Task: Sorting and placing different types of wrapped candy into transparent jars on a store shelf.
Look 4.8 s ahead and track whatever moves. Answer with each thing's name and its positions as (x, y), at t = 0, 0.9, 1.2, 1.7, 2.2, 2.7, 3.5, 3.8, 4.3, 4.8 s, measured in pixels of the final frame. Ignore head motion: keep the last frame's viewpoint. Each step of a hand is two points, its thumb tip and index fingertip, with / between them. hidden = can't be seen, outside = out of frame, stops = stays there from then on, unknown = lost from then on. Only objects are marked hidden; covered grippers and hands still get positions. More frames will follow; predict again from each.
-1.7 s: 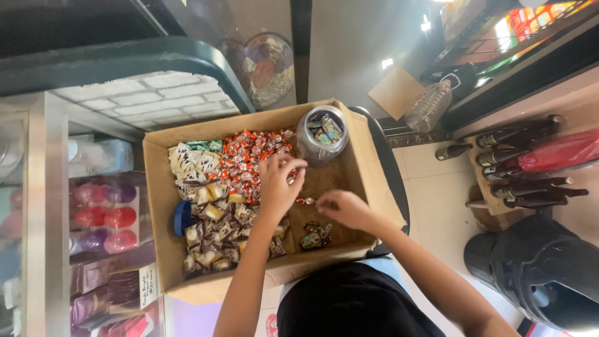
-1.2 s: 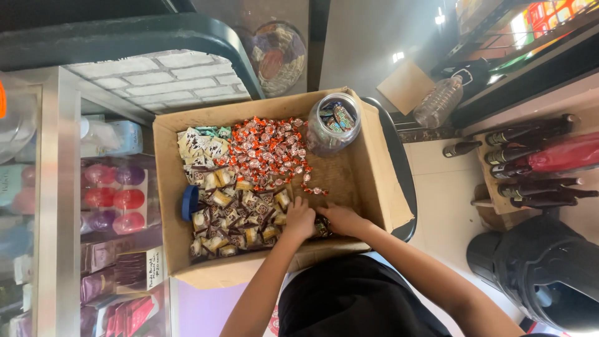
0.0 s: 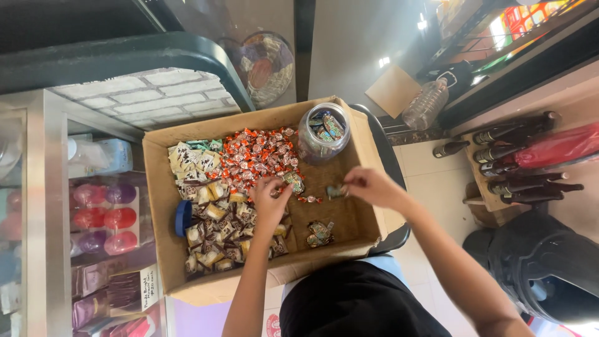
bunch of dark-wrapped candies: (294, 182) (310, 121) (318, 111) hidden hidden hidden hidden hidden hidden hidden
bunch of dark-wrapped candies: (320, 231) (320, 231) (320, 231) (320, 231) (320, 231) (315, 229) (325, 177) (343, 124) (325, 117) hidden
bunch of dark-wrapped candies: hidden hidden hidden hidden hidden hidden (326, 234) (325, 231) (308, 171) (319, 118)
left hand: (294, 187)/(284, 187) (310, 127)/(301, 121) (320, 113)/(321, 105) (311, 122)/(320, 116) (302, 230)/(301, 218) (301, 236)/(300, 229) (315, 239)/(308, 230) (319, 237)/(309, 230) (294, 179)/(291, 177) (310, 115)/(304, 112)
right hand: (348, 189)/(348, 186) (369, 134)/(364, 132) (371, 139)/(366, 137) (359, 153)/(354, 150) (319, 229)/(312, 209) (325, 230)/(322, 211) (332, 183)/(334, 176) (349, 127)/(354, 123) (341, 110)/(338, 105) (348, 114)/(344, 111)

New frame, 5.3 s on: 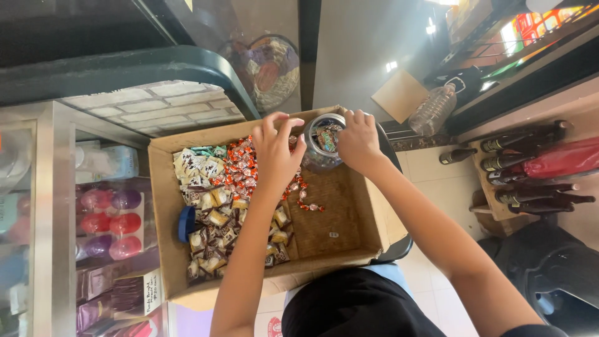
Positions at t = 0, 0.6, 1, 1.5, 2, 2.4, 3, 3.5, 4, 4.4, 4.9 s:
clear candy jar with purple label: (324, 142) (322, 151) (319, 158) (319, 158) (328, 155) (325, 150) (325, 149) (326, 153) (323, 150) stops
blue jar lid: (186, 224) (186, 224) (191, 215) (288, 221) (354, 129) (323, 141) (326, 140) (327, 147) (324, 144) (328, 140) (323, 139)
left hand: (302, 138)/(300, 123) (226, 210)/(207, 197) (190, 225)/(173, 206) (281, 206)/(270, 175) (334, 182)/(291, 135) (348, 163)/(301, 121) (343, 166)/(303, 120) stops
right hand: (345, 144)/(346, 144) (324, 149)/(322, 145) (305, 179)/(299, 179) (308, 183)/(274, 200) (361, 141)/(369, 105) (315, 166)/(321, 114) (310, 152)/(330, 113) (328, 177)/(312, 121) (334, 173)/(310, 109) (316, 139)/(344, 98) (304, 150)/(335, 99)

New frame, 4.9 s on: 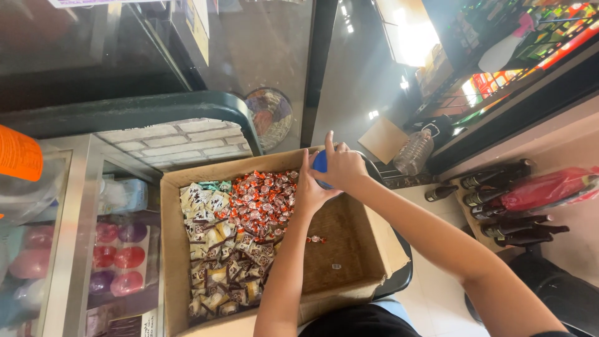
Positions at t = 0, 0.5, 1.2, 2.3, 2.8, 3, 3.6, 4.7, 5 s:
clear candy jar with purple label: (325, 173) (324, 173) (324, 174) (327, 176) (324, 174) (326, 184) (342, 231) outside outside
blue jar lid: (325, 166) (325, 166) (324, 167) (331, 168) (328, 165) (329, 173) (399, 272) outside outside
left hand: (345, 189)/(304, 148) (345, 188)/(303, 149) (345, 188)/(304, 149) (343, 187)/(305, 149) (341, 191)/(305, 151) (333, 206)/(306, 151) (281, 222)/(311, 210) outside outside
right hand: (309, 176)/(333, 132) (322, 185)/(326, 130) (321, 186)/(322, 133) (324, 192)/(317, 151) (314, 187)/(317, 146) (319, 190)/(325, 142) (375, 270)/(380, 175) outside outside

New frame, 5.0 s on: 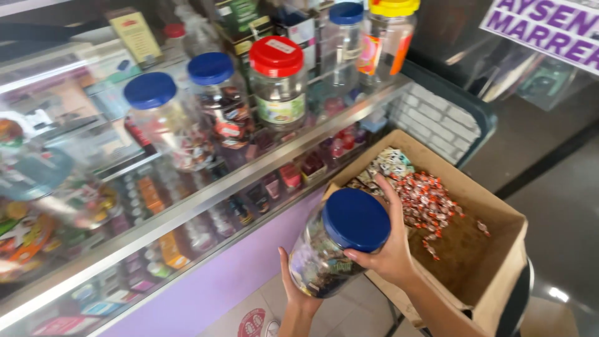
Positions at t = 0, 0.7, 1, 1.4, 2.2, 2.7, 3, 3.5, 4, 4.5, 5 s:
clear candy jar with purple label: (333, 247) (111, 159) (103, 143) (102, 129) (100, 121) (100, 121) (100, 121) (100, 121) (100, 121) hidden hidden
blue jar lid: (357, 220) (95, 127) (88, 108) (85, 92) (76, 100) (76, 100) (76, 100) (76, 100) (76, 100) hidden hidden
clear jar with green label: (279, 95) (279, 95) (279, 95) (279, 95) (279, 95) (279, 95) (279, 95) (279, 95) (279, 95) (257, 90) (275, 83)
red jar lid with white sticker: (276, 56) (276, 56) (276, 56) (276, 56) (276, 56) (276, 56) (276, 56) (276, 56) (241, 57) (252, 58) (303, 68)
left hand: (280, 248)/(316, 235) (167, 205)/(150, 191) (148, 183)/(129, 169) (145, 173)/(119, 156) (213, 187)/(201, 166) (300, 175)/(291, 155) (328, 164)/(322, 146) (303, 143)/(295, 126) (256, 133)/(246, 118) (247, 127)/(229, 111) (259, 116)/(241, 101)
right hand: (342, 250)/(382, 178) (70, 155)/(109, 85) (112, 157)/(114, 143) (119, 155)/(119, 143) (301, 177)/(300, 172) (433, 195)/(428, 192) (453, 178)/(448, 176) (398, 131)/(392, 133) (228, 68)/(226, 10) (240, 73)/(238, 24) (282, 70)/(305, 39)

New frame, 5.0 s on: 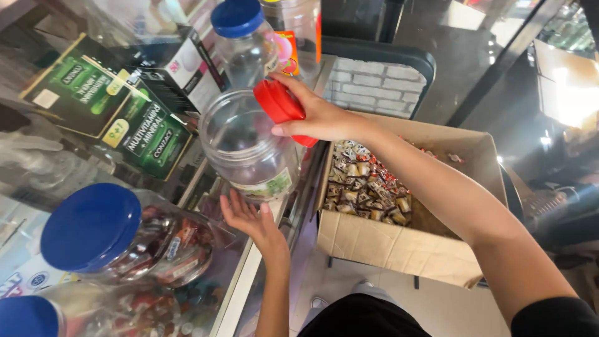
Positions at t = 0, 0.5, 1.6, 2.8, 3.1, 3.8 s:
clear jar with green label: (250, 147) (258, 145) (229, 159) (304, 197) (382, 202) (469, 154)
red jar lid with white sticker: (285, 112) (308, 121) (290, 127) (280, 143) stops
left hand: (264, 204)/(221, 197) (288, 213)/(250, 201) (268, 206)/(230, 202) (282, 177)/(247, 157) (368, 176)/(346, 147) (359, 156)/(344, 139)
right hand: (277, 135)/(272, 74) (309, 97)/(291, 109) (283, 112)/(286, 106) (401, 109)/(381, 93) (442, 186)/(411, 164) (549, 148)/(526, 130)

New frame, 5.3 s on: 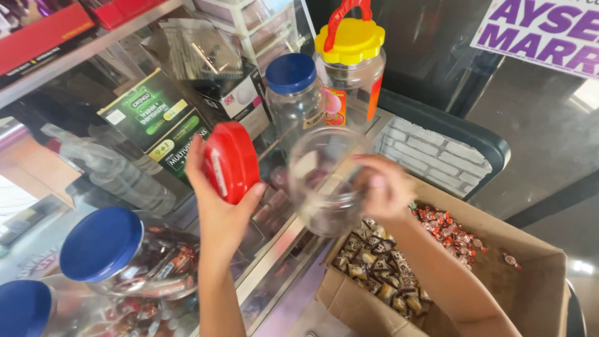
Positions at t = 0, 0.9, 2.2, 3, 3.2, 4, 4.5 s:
clear jar with green label: (328, 182) (274, 184) (261, 189) stops
red jar lid with white sticker: (231, 163) (247, 142) (252, 145) (252, 145) (252, 145) hidden hidden
clear jar with orange label: (350, 89) (350, 89) (408, 161) (374, 254) (377, 251) (447, 294) (516, 319)
yellow lid with red handle: (349, 40) (350, 37) (471, 113) (361, 129) stops
orange twist-wrapped candy: hidden hidden (475, 316) (475, 316) (475, 316) (477, 287) hidden
left hand: (263, 184)/(198, 141) (285, 169)/(240, 108) (446, 149)/(443, 128) (371, 258)/(369, 240) (366, 243)/(364, 231) (451, 291)/(456, 277) outside/(552, 330)
right hand: (376, 176)/(364, 158) (329, 15)/(323, 25) (501, 102)/(485, 93) (419, 145)/(414, 143) (480, 231)/(473, 236) (465, 287)/(460, 287) (519, 261)/(504, 266)

